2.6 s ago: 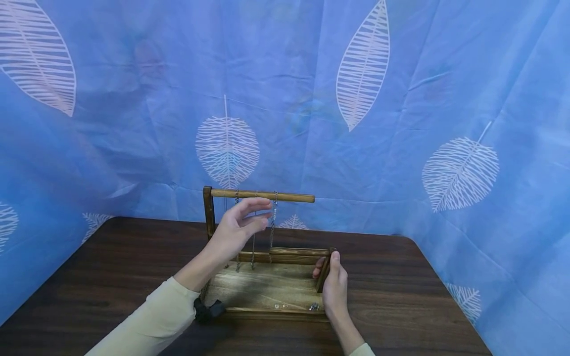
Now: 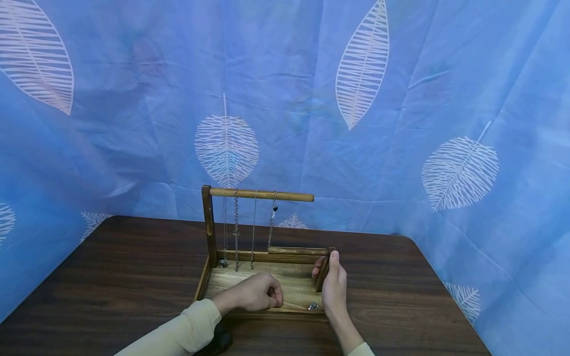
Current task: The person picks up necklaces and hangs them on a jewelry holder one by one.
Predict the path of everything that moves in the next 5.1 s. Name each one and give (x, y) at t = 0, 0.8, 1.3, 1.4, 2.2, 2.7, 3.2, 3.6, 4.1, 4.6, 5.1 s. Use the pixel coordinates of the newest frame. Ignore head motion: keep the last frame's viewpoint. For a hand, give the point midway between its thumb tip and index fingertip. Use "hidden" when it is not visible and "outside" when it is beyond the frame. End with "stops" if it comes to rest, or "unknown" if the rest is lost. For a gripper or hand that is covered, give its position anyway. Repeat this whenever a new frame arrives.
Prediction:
thin gold necklace: (278, 305) (280, 296) (272, 273) (270, 269) (262, 250) (256, 250) (249, 243) (249, 239) (260, 237) (273, 238) (285, 240)
left hand: (286, 305) (292, 281) (287, 254) (287, 247) (274, 219) (266, 225) (262, 212) (265, 209) (273, 209) (288, 210) (303, 213)

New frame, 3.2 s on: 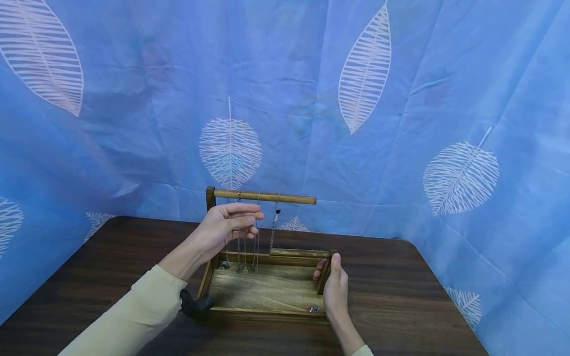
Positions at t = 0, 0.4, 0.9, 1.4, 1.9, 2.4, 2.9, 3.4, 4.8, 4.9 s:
thin gold necklace: (252, 243) (252, 239) (263, 238) (275, 239) (287, 241) (294, 240) (304, 241) (311, 238) (307, 217) (305, 216)
left hand: (265, 213) (268, 210) (276, 210) (291, 211) (305, 215) (314, 215) (323, 216) (329, 215) (326, 189) (324, 188)

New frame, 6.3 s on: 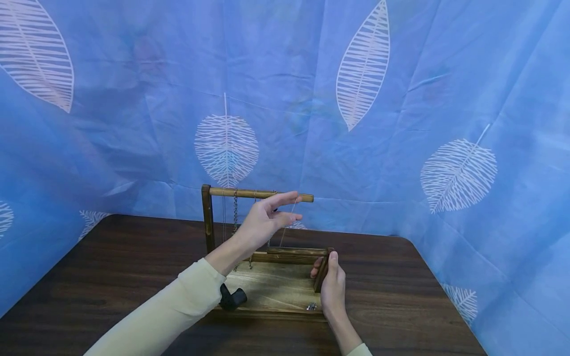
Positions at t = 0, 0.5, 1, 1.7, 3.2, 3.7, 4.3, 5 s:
left hand: (305, 204) (297, 222) (295, 227) (313, 240) (312, 306) stops

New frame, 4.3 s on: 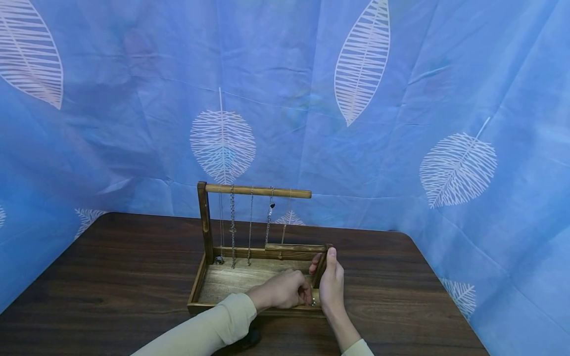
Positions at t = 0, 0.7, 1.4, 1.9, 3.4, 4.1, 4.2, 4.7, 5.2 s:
thin silver pendant necklace: (312, 302) (312, 302) (312, 302) (312, 302) (309, 289) (307, 265) (305, 262) (307, 250) (300, 250)
left hand: (312, 303) (311, 303) (314, 305) (316, 304) (323, 271) (324, 235) (326, 229) (330, 209) (330, 212)

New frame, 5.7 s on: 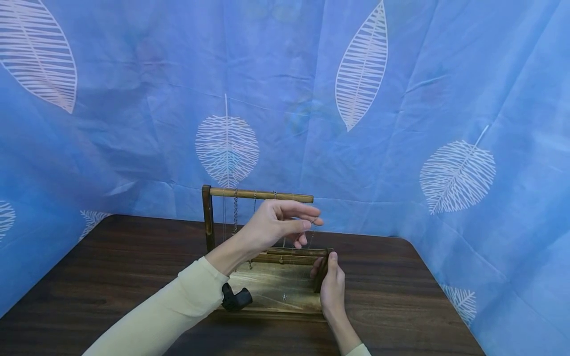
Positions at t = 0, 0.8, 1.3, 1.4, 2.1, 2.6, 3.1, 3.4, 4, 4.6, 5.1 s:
thin silver pendant necklace: (298, 254) (259, 254) (257, 248) (257, 247) (260, 239) (268, 236) (282, 237) (293, 237) (308, 238) (315, 235) (310, 223)
left hand: (321, 218) (279, 218) (273, 212) (273, 211) (278, 202) (288, 201) (307, 202) (315, 203) (330, 202) (333, 202) (331, 189)

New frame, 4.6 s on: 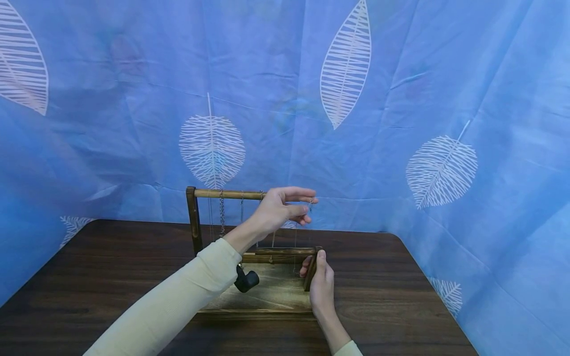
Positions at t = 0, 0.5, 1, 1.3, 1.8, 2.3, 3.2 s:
thin silver pendant necklace: (302, 234) (298, 222) (296, 221) (287, 218) (283, 220) (285, 224) (285, 229)
left hand: (319, 201) (318, 187) (313, 185) (304, 182) (300, 183) (302, 191) (297, 221)

